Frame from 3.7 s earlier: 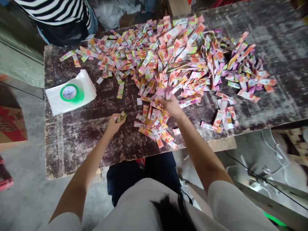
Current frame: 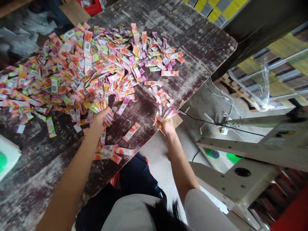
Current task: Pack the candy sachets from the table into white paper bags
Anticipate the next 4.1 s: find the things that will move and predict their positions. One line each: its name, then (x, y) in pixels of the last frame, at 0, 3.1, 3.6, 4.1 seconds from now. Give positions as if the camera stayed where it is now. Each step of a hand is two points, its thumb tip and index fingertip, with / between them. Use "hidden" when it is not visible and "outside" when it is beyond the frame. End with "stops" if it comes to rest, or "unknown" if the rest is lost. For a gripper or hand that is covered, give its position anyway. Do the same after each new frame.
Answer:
bunch of pink and purple candy sachets: (166, 114) (136, 75) (151, 85) (120, 136)
bunch of green and orange candy sachets: (100, 109) (127, 110) (110, 108) (97, 146)
left hand: (111, 109)/(110, 110) (125, 109)/(126, 110) (118, 108)/(114, 105) (107, 144)/(102, 135)
right hand: (154, 115)/(155, 113) (141, 80)/(139, 72) (149, 94)/(150, 85) (113, 147)/(113, 139)

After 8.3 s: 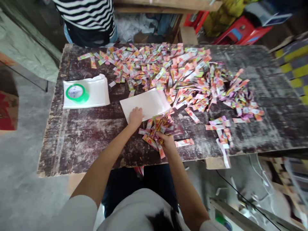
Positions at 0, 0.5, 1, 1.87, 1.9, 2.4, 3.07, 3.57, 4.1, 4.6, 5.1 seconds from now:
white paper bag: (145, 105) (135, 112) (114, 139) (112, 132) (112, 132) (108, 128) (108, 133) (110, 127) (112, 116) (126, 109) (131, 117)
bunch of pink and purple candy sachets: (163, 128) (164, 136) (174, 142) (138, 135) (137, 135) (135, 137) (135, 134) (136, 133) (137, 139) (139, 146) (140, 154)
left hand: (142, 116)/(140, 112) (131, 123)/(130, 123) (125, 145)/(122, 140) (125, 144)/(126, 143) (125, 144)/(126, 143) (128, 141)/(128, 140) (129, 147)/(129, 144) (131, 136)/(131, 139) (130, 144)/(126, 139) (128, 143)/(126, 143) (130, 151)/(128, 146)
right hand: (156, 132)/(158, 128) (157, 143)/(157, 137) (165, 147)/(165, 142) unknown

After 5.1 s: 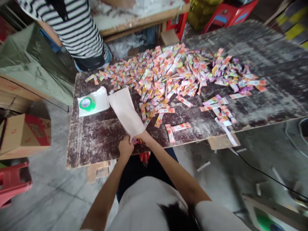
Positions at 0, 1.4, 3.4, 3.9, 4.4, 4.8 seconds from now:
white paper bag: (127, 112) (127, 133) (136, 139) (137, 135) stops
left hand: (131, 141)/(130, 138) (134, 141)/(131, 137) (135, 131)/(137, 125) (142, 137)/(146, 130) (148, 139)/(153, 134) (143, 146)/(148, 141)
right hand: (134, 137)/(133, 133) (135, 150)/(134, 141) unknown

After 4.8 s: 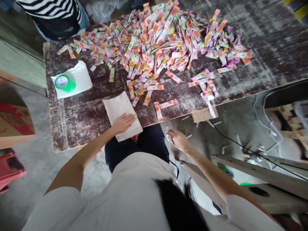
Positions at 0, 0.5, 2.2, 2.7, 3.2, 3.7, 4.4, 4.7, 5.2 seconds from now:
small bunch of green candy sachets: hidden hidden hidden hidden hidden (109, 70) (102, 61) (102, 71) (124, 84)
small bunch of pink candy sachets: hidden hidden hidden hidden hidden (129, 70) (129, 50) (132, 57) (128, 60)
left hand: (130, 125)/(136, 119) (121, 128)/(126, 126) (110, 120)/(115, 121) (110, 112)/(112, 114) (133, 92)/(130, 93) (112, 74)/(106, 73) (107, 65)/(102, 65) (104, 72)/(102, 71) (120, 85)/(123, 85)
right hand: (169, 137)/(165, 135) (138, 123)/(137, 125) unknown

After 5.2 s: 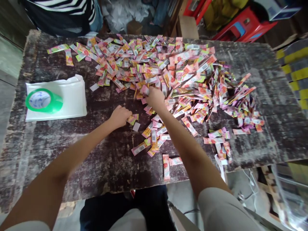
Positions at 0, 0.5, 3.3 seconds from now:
small bunch of green candy sachets: (132, 119) (102, 70) hidden
small bunch of pink candy sachets: (144, 91) hidden (135, 115)
left hand: (127, 120)/(130, 119) (109, 77)/(99, 67) unknown

